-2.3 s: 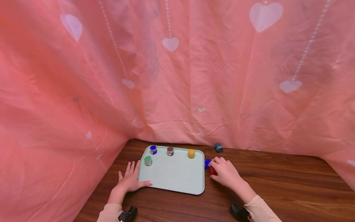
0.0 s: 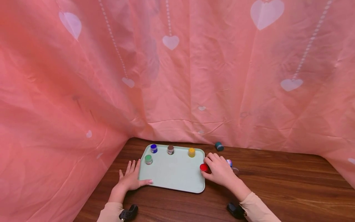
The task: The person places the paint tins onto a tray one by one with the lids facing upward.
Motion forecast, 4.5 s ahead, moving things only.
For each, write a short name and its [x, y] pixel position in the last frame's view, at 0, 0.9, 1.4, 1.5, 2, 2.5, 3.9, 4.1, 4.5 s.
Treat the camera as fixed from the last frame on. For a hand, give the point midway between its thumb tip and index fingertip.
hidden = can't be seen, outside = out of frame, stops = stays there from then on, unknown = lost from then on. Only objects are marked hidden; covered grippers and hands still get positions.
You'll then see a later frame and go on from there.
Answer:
red paint tin: [204, 168] [184, 164] [175, 161] [173, 161] [167, 158] stops
right hand: [207, 168] [187, 164] [178, 161] [176, 161] [170, 159] [169, 159] [172, 159] [172, 159] [178, 160]

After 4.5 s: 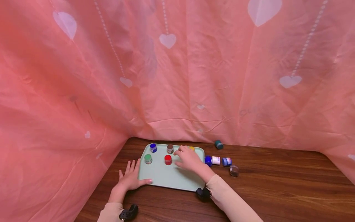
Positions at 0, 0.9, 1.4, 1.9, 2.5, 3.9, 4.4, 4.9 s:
right hand: [178, 159] [195, 168] [211, 172] [225, 173] [237, 173] [243, 171] [240, 174] [231, 173]

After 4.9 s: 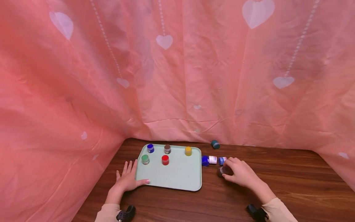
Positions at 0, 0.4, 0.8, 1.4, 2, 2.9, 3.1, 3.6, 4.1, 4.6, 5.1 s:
dark brown paint tin: [224, 171] [217, 169] [208, 166] [198, 162] [191, 160] [187, 161] stops
right hand: [227, 172] [219, 170] [211, 167] [201, 163] [194, 162] [190, 162] [190, 162] [197, 156] [210, 151] [219, 152] [223, 162]

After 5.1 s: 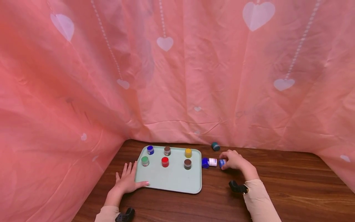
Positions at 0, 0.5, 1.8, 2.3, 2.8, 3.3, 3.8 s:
light blue paint tin: [222, 163] [223, 163] [213, 152] [201, 156] [191, 161] [177, 167] hidden
right hand: [224, 165] [224, 165] [215, 153] [203, 155] [193, 161] [179, 168] unknown

